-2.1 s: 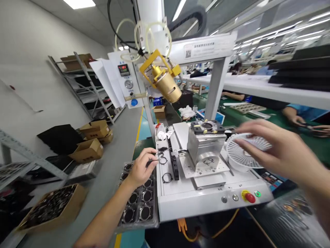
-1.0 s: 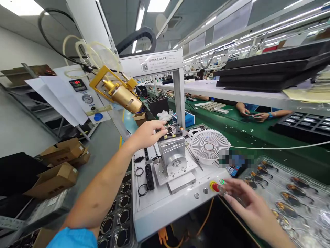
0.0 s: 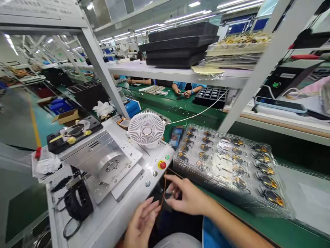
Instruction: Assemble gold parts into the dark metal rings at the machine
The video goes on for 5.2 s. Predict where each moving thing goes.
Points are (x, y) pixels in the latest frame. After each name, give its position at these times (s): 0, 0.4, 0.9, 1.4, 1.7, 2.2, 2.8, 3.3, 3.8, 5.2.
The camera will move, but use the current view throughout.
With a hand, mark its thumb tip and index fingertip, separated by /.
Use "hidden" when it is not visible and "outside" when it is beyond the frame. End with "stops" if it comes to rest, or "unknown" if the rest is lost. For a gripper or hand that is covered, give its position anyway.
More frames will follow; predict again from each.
metal watch case ring: (168, 195) (168, 209) (167, 213) (167, 222) (169, 233) (150, 247) outside outside (138, 247) (143, 230)
black round disc with gold flex cable: hidden hidden (237, 140) (223, 151) (164, 200) (155, 210) (150, 205) (144, 212) (139, 209) (156, 205)
left hand: (152, 213)/(153, 202) (167, 217)/(166, 197) (171, 219)/(168, 203) (173, 234)/(171, 210) outside/(171, 202) outside/(153, 207) outside/(144, 207) outside/(144, 212) outside/(138, 209) (147, 247)/(141, 215)
right hand: (167, 203)/(160, 177) (165, 237)/(163, 188) (239, 143)/(238, 142) (223, 150)/(220, 139) (167, 199)/(159, 196) (162, 202)/(149, 204) (156, 201)/(150, 201) (152, 211)/(151, 217) (140, 164)/(147, 164) (151, 207)/(157, 205)

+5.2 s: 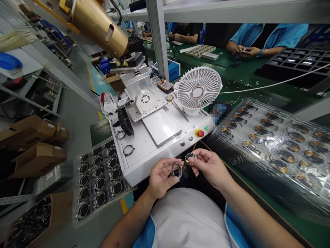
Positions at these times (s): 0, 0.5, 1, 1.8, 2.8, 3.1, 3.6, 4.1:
metal watch case ring: (177, 171) (177, 172) (179, 173) (178, 172) (170, 164) (171, 163) (171, 164) (281, 170)
black round disc with gold flex cable: (190, 159) (179, 172) (179, 173) (178, 172) (169, 165) (171, 163) (171, 164) (281, 170)
left hand: (179, 181)/(176, 162) (178, 182)/(174, 163) (180, 183)/(174, 165) (179, 184)/(172, 166) (177, 173)/(167, 154) (180, 171)/(165, 149) (178, 170)/(167, 152) (190, 178)/(186, 158)
right hand: (187, 159)/(189, 160) (176, 175)/(187, 170) (177, 173)/(186, 166) (173, 172)/(183, 166) (176, 124)/(186, 129) (170, 162)/(182, 164) (169, 165)/(180, 167) (281, 171)/(285, 177)

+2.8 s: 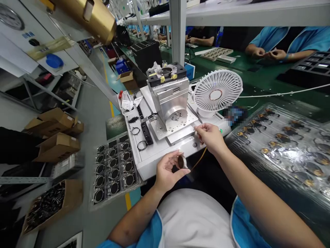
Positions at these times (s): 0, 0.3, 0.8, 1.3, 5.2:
metal watch case ring: (183, 163) (183, 161) (184, 162) (306, 180) hidden
black round disc with gold flex cable: (181, 163) (183, 161) (184, 162) (306, 180) hidden
left hand: (189, 171)/(179, 153) (191, 170)/(178, 147) (190, 169)/(180, 150) (201, 178)/(198, 159) (126, 148)/(127, 146)
right hand: (190, 124)/(199, 130) (184, 160)/(194, 163) (182, 162)/(192, 166) (307, 181)/(311, 189) unknown

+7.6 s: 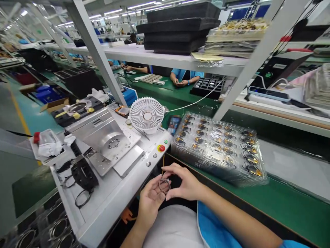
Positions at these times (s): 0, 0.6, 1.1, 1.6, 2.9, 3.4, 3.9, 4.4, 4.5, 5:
metal watch case ring: (164, 185) (161, 188) (163, 193) (159, 206) (162, 208) (158, 205) (144, 196) (146, 200) stops
black round disc with gold flex cable: (248, 134) (245, 132) (222, 136) (151, 180) (146, 178) (148, 181) (140, 197) (139, 201) (139, 201) (141, 199)
left hand: (163, 191)/(161, 176) (163, 192)/(160, 179) (168, 200)/(165, 181) (161, 224)/(158, 180) (172, 220)/(155, 182) (168, 219)/(157, 186) (146, 210)/(139, 191) (153, 215)/(140, 195) stops
right hand: (164, 200)/(161, 168) (240, 133)/(245, 131) (220, 136)/(221, 132) (160, 176)/(153, 174) (148, 177)/(148, 174) (150, 184)/(153, 180) (145, 194)/(156, 191) (145, 203)/(154, 191) stops

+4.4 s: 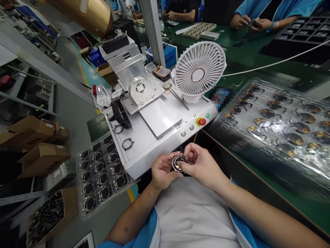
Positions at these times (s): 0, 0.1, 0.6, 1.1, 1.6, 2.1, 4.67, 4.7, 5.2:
metal watch case ring: (178, 163) (179, 163) (179, 165) (180, 165) (166, 154) (174, 154) hidden hidden hidden
metal watch case ring: hidden hidden hidden hidden hidden hidden (121, 52) (121, 52) (129, 46)
metal watch case ring: hidden hidden hidden hidden hidden hidden (95, 150) (96, 151) (93, 102)
black round disc with gold flex cable: (180, 163) (180, 163) (180, 165) (180, 165) (166, 154) (174, 154) hidden hidden hidden
left hand: (183, 177)/(173, 156) (183, 177)/(173, 156) (183, 177)/(174, 156) (184, 177)/(175, 158) (168, 160)/(163, 148) (182, 161)/(167, 142) (79, 163)/(85, 162) (78, 163)/(85, 162) (71, 100)/(76, 114)
right hand: (178, 165)/(186, 158) (178, 165)/(186, 158) (177, 165)/(185, 156) (174, 166)/(187, 166) (168, 137)/(178, 137) (171, 148)/(182, 148) (163, 67)/(166, 64) (155, 64)/(157, 61) (131, 62)/(123, 54)

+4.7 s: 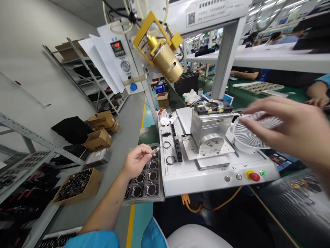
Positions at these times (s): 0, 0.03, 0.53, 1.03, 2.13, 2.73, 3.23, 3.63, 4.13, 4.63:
metal watch case ring: (212, 105) (212, 105) (214, 102) (270, 134) (255, 193) (240, 211) (235, 213) (243, 224) (228, 221) (213, 197)
metal watch case ring: (155, 151) (157, 152) (177, 123) hidden (202, 101) hidden hidden hidden hidden hidden
black round disc with gold flex cable: hidden hidden hidden hidden hidden hidden hidden (271, 206) (235, 186) (224, 178)
left hand: (151, 155)/(150, 156) (152, 155)/(151, 156) (180, 122)/(174, 128) unknown
right hand: (240, 121)/(240, 118) (233, 118)/(233, 115) (210, 108)/(205, 102) (265, 141)/(264, 129) (243, 197)/(247, 176) outside unknown

